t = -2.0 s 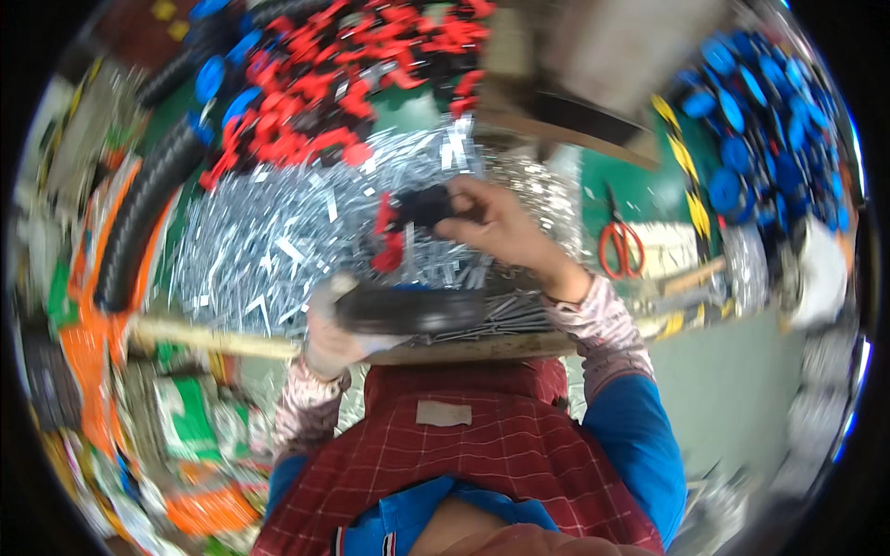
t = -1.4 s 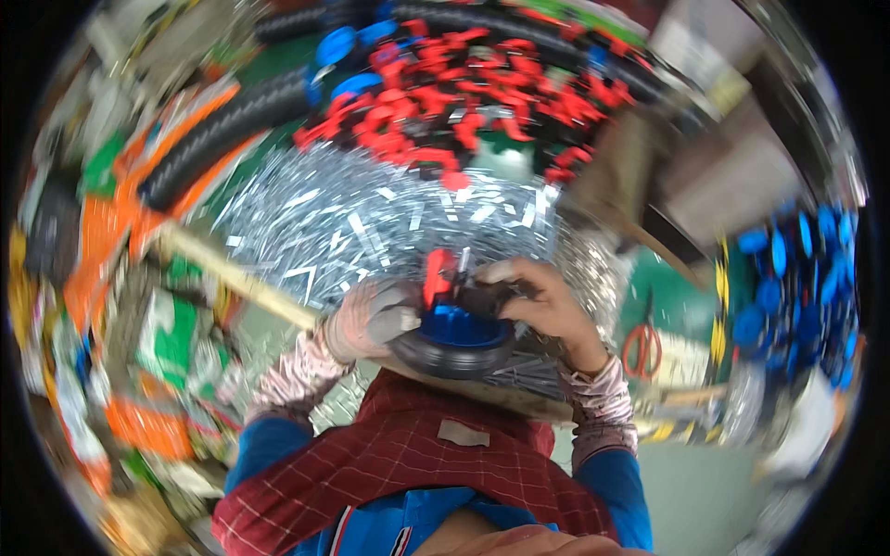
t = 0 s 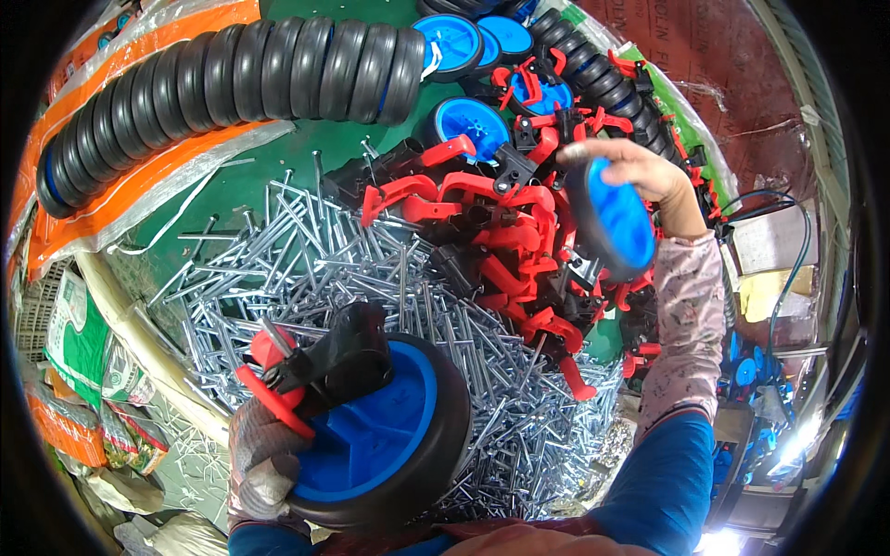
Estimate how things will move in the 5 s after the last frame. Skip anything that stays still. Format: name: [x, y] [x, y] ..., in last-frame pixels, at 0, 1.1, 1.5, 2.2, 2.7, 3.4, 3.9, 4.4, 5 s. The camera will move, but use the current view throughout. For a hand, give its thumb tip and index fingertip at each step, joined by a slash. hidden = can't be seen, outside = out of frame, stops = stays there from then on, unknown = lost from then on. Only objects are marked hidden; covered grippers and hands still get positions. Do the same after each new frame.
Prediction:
black wheel with blue hub: [373, 431] [369, 401] [237, 146] [251, 286] [253, 275] [266, 276] [254, 197] [291, 218] outside
black caster bracket with red lever: [323, 364] [323, 326] [207, 99] [211, 229] [223, 222] [239, 223] [234, 150] [258, 141] outside
black wheel with blue hub: [609, 215] [602, 412] [602, 412] [602, 412] [602, 412] [602, 412] [602, 412] [602, 412] [594, 488]
black wheel with blue hub: [446, 46] [576, 281] [574, 343] stops
black wheel with blue hub: [505, 38] [505, 38] [505, 38] [490, 38] [593, 190] [593, 226] stops
black wheel with blue hub: [538, 95] [538, 95] [538, 95] [538, 95] [526, 184] [511, 145] stops
short bundle of black wheels: hidden outside outside hidden hidden [495, 11] [684, 221] [659, 286] [676, 381]
steel axle bolt: [277, 336] hidden hidden [174, 201] [200, 197] [211, 199] [218, 126] hidden hidden
left hand: [308, 445]/[288, 437] [328, 429]/[281, 386] [230, 181]/[170, 153] [229, 277]/[182, 245] [200, 291]/[189, 267] [218, 301]/[198, 268] [249, 233]/[191, 195] [266, 252]/[219, 219] outside
right hand: [604, 165]/[562, 147] [614, 336]/[602, 298] [645, 293]/[625, 253] [486, 63]/[498, 27] [620, 215]/[594, 193] outside [763, 157]/[750, 150] [666, 303]/[678, 274] [579, 500]/[608, 470]

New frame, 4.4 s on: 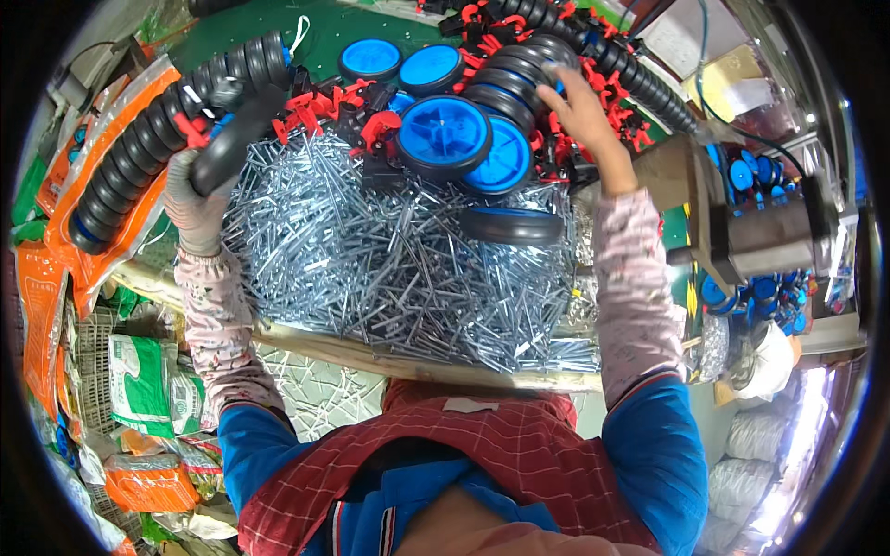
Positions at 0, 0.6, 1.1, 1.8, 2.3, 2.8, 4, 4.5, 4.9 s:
black wheel with blue hub: [236, 139] [508, 452] [548, 431] [547, 408] [555, 400] [571, 358] hidden hidden hidden
black caster bracket with red lever: [209, 111] [510, 420] [560, 399] [551, 372] [557, 365] hidden hidden hidden hidden
black wheel with blue hub: [512, 225] [525, 225] [541, 330] [548, 346] [557, 342] [564, 303] hidden hidden hidden
black wheel with blue hub: [444, 135] [444, 135] [444, 135] [444, 135] [444, 135] [444, 135] [441, 130] [458, 236] [473, 293]
short bundle of black wheels: [521, 79] [528, 104] stops
left hand: [231, 166]/[201, 151] [481, 462]/[512, 396] [527, 395]/[525, 416] [513, 404]/[537, 389] [519, 403]/[545, 382] [572, 373]/[570, 322] [442, 178]/[439, 136] [448, 276]/[405, 233] [470, 328]/[424, 270]
right hand: [540, 90]/[547, 68] [544, 279]/[557, 239] [602, 368]/[581, 333] [594, 303]/[591, 295] [592, 281]/[598, 274] [595, 318]/[594, 302] [777, 314]/[772, 284] [544, 249]/[545, 244] [600, 278]/[604, 262]

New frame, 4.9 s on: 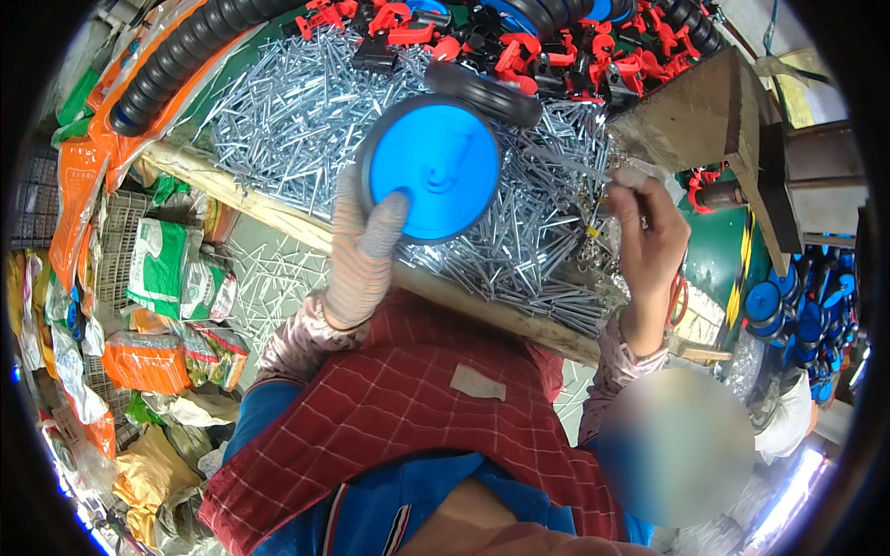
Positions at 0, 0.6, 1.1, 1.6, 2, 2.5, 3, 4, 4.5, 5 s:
black wheel with blue hub: [430, 168] [431, 232] [452, 265] [456, 319] [432, 300] [466, 302] [476, 301] [547, 351] [554, 344] [583, 279]
black wheel with blue hub: [483, 93] [506, 121] [516, 78] [496, 116] [496, 116] [496, 116] [503, 116] [576, 290] [582, 286] [608, 225]
black caster bracket with red lever: [385, 44] [385, 44] [385, 44] [388, 40] [440, 70] [495, 220] [475, 246] [539, 315] [546, 313] [580, 286]
steel axle bolt: [591, 172] [432, 237] [440, 227] [438, 234] [436, 241] [481, 249] [490, 221] hidden hidden hidden
white tie string: [494, 118] [517, 115] [562, 46] hidden hidden hidden hidden hidden hidden hidden
left hand: [402, 195]/[380, 138] [378, 225]/[393, 186] [446, 297]/[425, 255] [429, 326]/[425, 306] [382, 301]/[396, 287] [413, 229]/[430, 268] [427, 288]/[447, 259] [507, 334]/[527, 329] [516, 332]/[541, 325] [595, 288]/[596, 223]
right hand: [607, 197]/[614, 176] [536, 142]/[547, 127] [597, 44]/[609, 41] [389, 26]/[401, 21] [455, 87]/[480, 78] [522, 248]/[523, 218] [499, 165]/[507, 116] [621, 223]/[629, 215] [614, 211]/[612, 213] [616, 255]/[618, 238]

